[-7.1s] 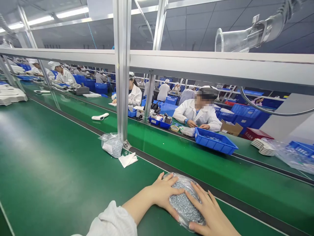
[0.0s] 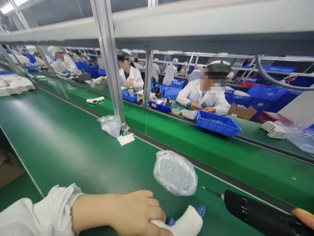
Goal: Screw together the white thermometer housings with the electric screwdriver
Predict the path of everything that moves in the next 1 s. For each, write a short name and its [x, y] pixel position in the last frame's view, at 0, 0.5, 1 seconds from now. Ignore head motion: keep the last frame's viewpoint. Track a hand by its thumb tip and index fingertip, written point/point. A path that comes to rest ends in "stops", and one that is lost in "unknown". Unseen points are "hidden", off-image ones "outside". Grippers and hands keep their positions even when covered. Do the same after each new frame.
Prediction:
white thermometer with blue cap: [185, 224] outside outside
left hand: outside/[168, 220] outside outside

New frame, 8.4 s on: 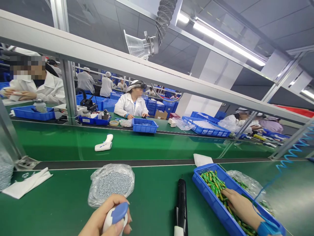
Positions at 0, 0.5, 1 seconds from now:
white thermometer with blue cap: hidden [104, 228] [117, 229]
right hand: [232, 198]/[221, 194] [215, 184]/[215, 188] [134, 201]/[136, 190]

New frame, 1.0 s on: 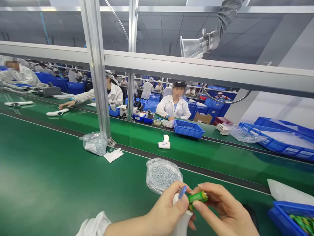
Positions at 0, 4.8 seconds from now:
white thermometer with blue cap: [182, 215] [201, 144]
white thermometer with blue cap: [165, 143] [177, 184]
left hand: [185, 196]/[189, 195] [174, 177]/[167, 163]

